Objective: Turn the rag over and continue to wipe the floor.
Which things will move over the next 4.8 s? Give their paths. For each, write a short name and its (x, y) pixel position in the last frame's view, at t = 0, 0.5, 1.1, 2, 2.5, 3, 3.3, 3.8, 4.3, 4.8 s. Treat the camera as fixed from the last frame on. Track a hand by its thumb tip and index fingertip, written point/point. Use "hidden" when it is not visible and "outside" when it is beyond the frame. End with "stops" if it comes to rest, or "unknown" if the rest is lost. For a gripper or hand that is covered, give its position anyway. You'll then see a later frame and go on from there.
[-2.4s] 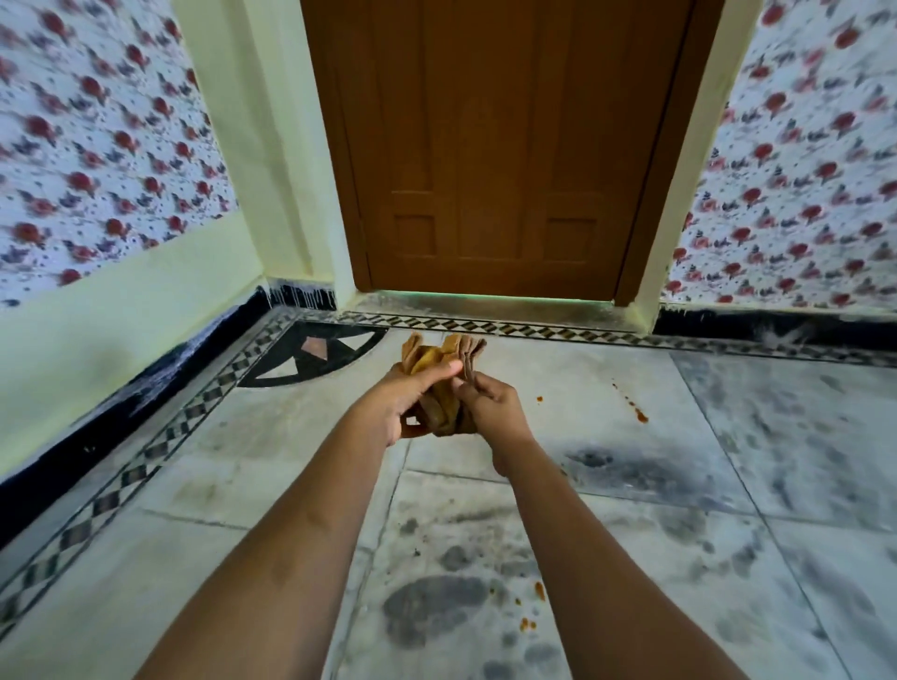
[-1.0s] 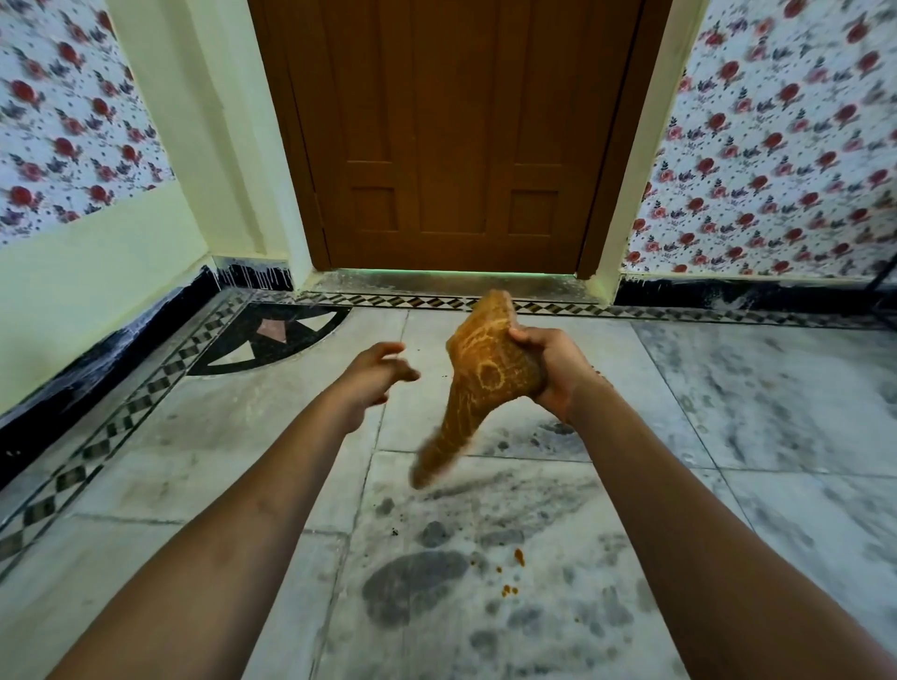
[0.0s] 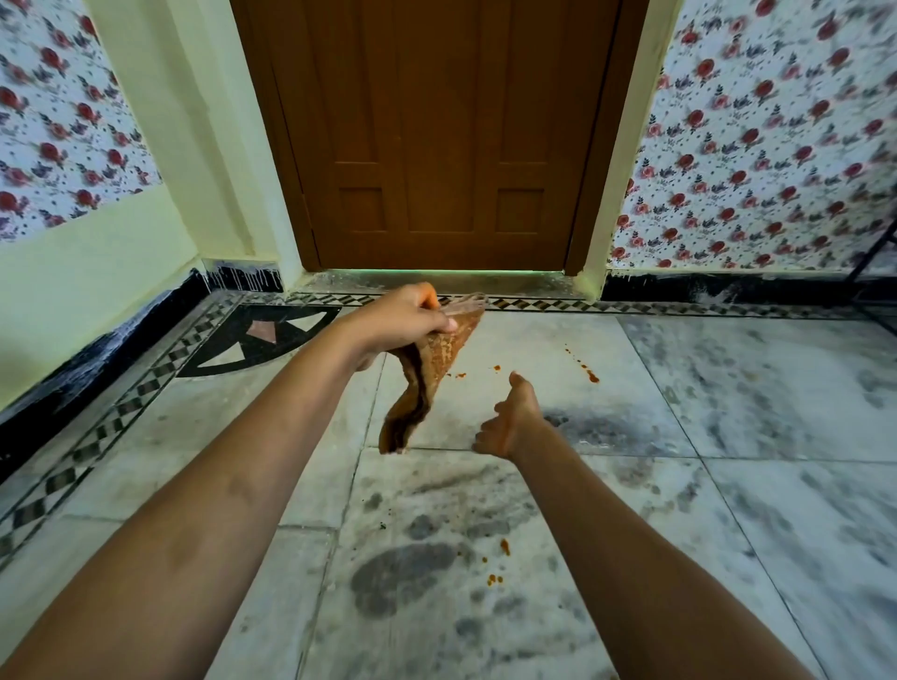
brown patterned rag: (428, 365) (455, 365) (445, 377) (370, 411) (380, 365) (396, 310) (410, 339) (396, 347) (398, 341) (398, 339)
left hand: (457, 318)/(443, 321) (435, 328)/(431, 331) (417, 353)/(418, 363) (375, 387)/(360, 388) (380, 347)/(367, 342) (391, 313)/(381, 299) (432, 344)/(421, 340) (421, 357)/(414, 336) (420, 349)/(414, 329) (417, 344)/(413, 328)
right hand: (508, 370)/(493, 407) (518, 340)/(451, 340) (471, 350)/(459, 362) (511, 412)/(521, 404) (492, 394)/(520, 376) stops

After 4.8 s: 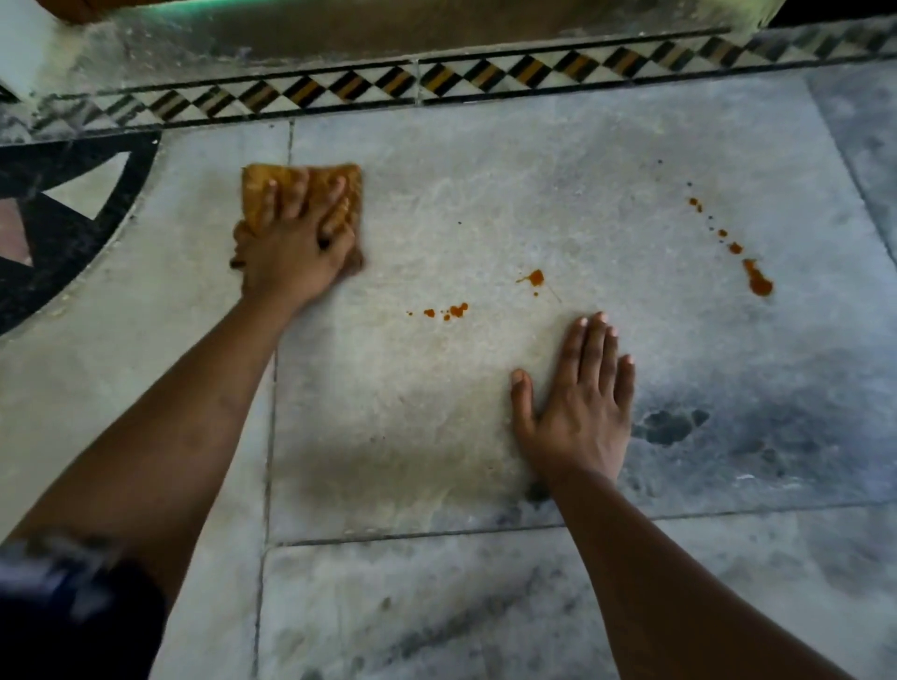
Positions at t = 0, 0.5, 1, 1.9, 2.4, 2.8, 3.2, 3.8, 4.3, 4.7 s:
brown patterned rag: (301, 217) (280, 158) (317, 184) (381, 210) (367, 306) (408, 392) (507, 281) (562, 326) (518, 262) (453, 305)
left hand: (347, 226)/(331, 179) (333, 170)/(291, 121) (364, 204)/(333, 148) (415, 235)/(410, 181) (396, 341)/(374, 273) (444, 426)/(446, 353) (564, 301)/(552, 249) (614, 358)/(615, 296) (569, 282)/(560, 229) (494, 323)/(487, 265)
right hand: (521, 370)/(589, 316) (522, 369)/(587, 317) (521, 371)/(589, 317) (523, 368)/(589, 315) (525, 369)/(591, 317) (560, 377)/(611, 326) (676, 414)/(741, 365) (678, 414)/(744, 362) stops

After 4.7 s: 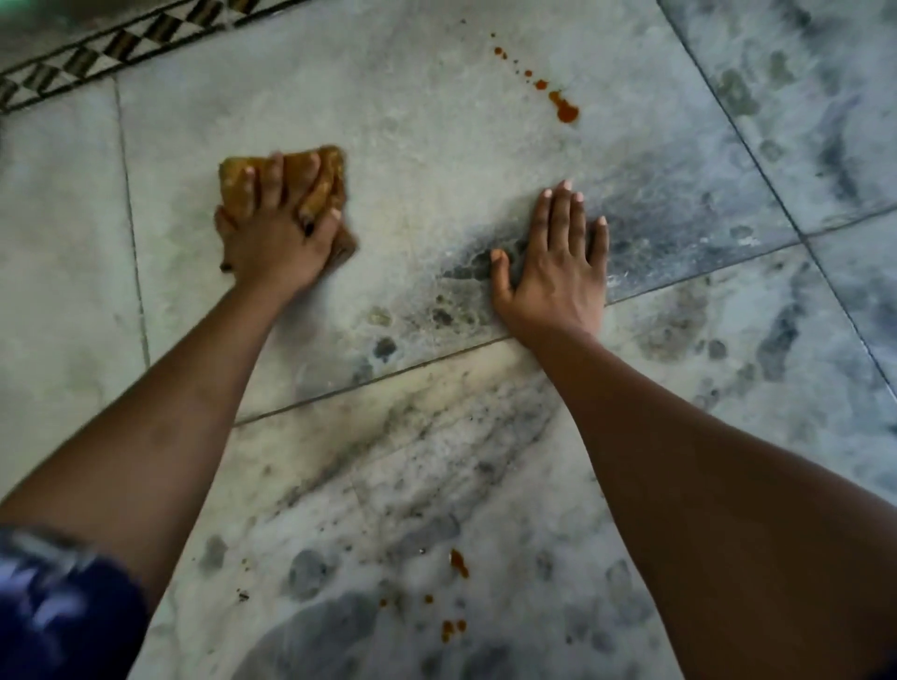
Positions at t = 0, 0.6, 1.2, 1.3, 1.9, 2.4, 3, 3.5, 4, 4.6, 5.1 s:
brown patterned rag: (286, 205) (371, 105) (430, 18) (483, 8) (515, 39) (571, 97) (486, 119) (504, 153) (558, 109) (567, 53) (494, 36)
left hand: (331, 214)/(310, 160) (416, 104)/(397, 63) outside outside (547, 15)/(520, 3) (618, 113)/(625, 60) (512, 149)/(520, 89) (525, 192)/(539, 126) (600, 141)/(616, 81) (627, 77)/(619, 18) (542, 43)/outside
right hand: (504, 247)/(557, 186) (618, 192)/(677, 133) (619, 190)/(681, 131) (619, 188)/(683, 130) (621, 186)/(685, 128) (620, 188)/(684, 129) (620, 189)/(682, 131) (619, 189)/(681, 132) (623, 186)/(683, 129) (623, 185)/(683, 128) (616, 191)/(676, 131)

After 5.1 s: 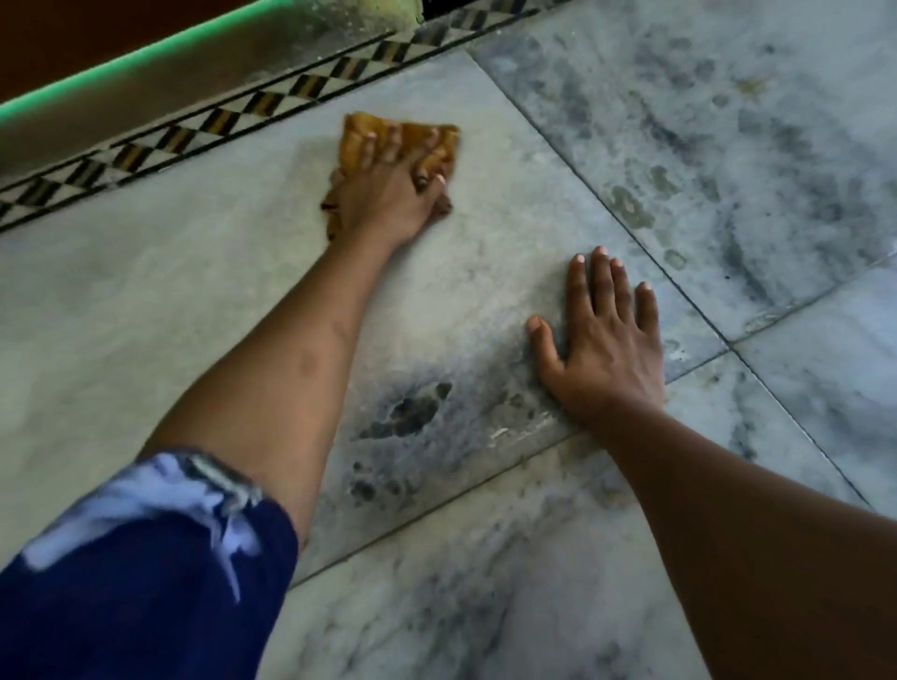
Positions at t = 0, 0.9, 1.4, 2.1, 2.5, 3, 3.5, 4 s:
brown patterned rag: (391, 171) outside outside outside outside outside outside outside
left hand: (438, 175)/(422, 134) outside outside outside outside outside outside outside
right hand: (536, 315)/(583, 249) (453, 468)/(477, 382) outside outside/(411, 650) outside/(416, 656) outside/(416, 663) outside/(446, 673) outside/(449, 662)

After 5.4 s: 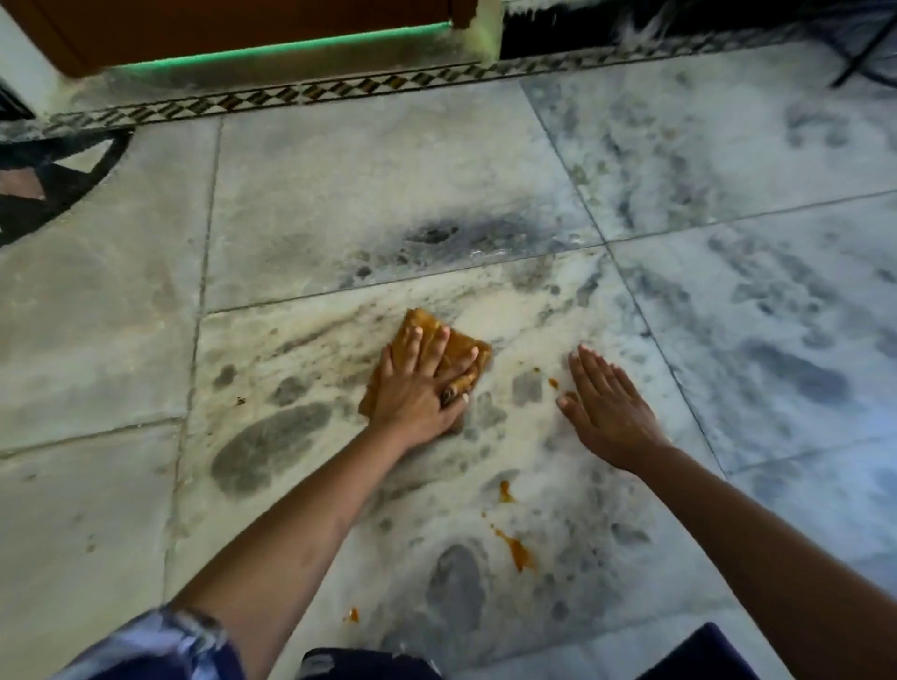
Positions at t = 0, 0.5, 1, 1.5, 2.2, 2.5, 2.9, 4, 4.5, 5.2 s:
brown patterned rag: (426, 370) (451, 355) (495, 332) (509, 336) (569, 406) (507, 346) (520, 409) (455, 475) (499, 563) (449, 524)
left hand: (468, 392)/(473, 344) (491, 369)/(485, 324) (531, 347)/(534, 310) (551, 348)/(546, 311) (613, 438)/(618, 393) (543, 355)/(538, 319) (533, 434)/(552, 397) (481, 497)/(487, 445) (532, 609)/(535, 536) (493, 528)/(478, 470)
right hand: (560, 395)/(575, 348) (605, 420)/(628, 376) (605, 420)/(630, 375) (603, 421)/(631, 376) (634, 441)/(657, 394) (633, 441)/(657, 394) (636, 442)/(659, 394) (577, 456)/(595, 402) (582, 457)/(596, 403) (586, 449)/(599, 402)

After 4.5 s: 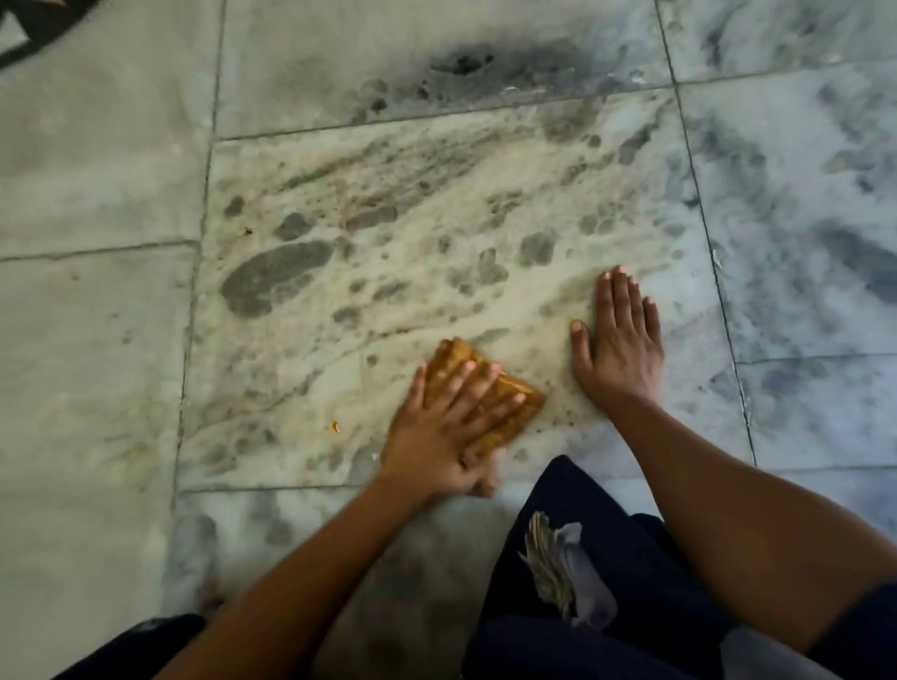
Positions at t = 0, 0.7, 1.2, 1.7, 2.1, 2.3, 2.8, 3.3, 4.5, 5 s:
brown patterned rag: (472, 407) (429, 365) (448, 441) (369, 412) (310, 388) (345, 422) (297, 432) (230, 403) (186, 350) (291, 444)
left hand: (496, 449)/(512, 388) (470, 375)/(466, 321) (515, 448)/(475, 381) (422, 394)/(385, 345) (351, 384)/(336, 335) (395, 421)/(364, 366) (347, 414)/(309, 370) (272, 376)/(230, 343) (223, 335)/(196, 298) (334, 428)/(302, 384)
right hand: (578, 323)/(609, 271) (583, 315)/(612, 270) (515, 310)/(532, 265) (509, 311)/(526, 266) (491, 312)/(512, 264) (455, 320)/(472, 270) (417, 337)/(429, 284) (425, 303)/(440, 254) (428, 304)/(441, 255) (428, 318)/(443, 274)

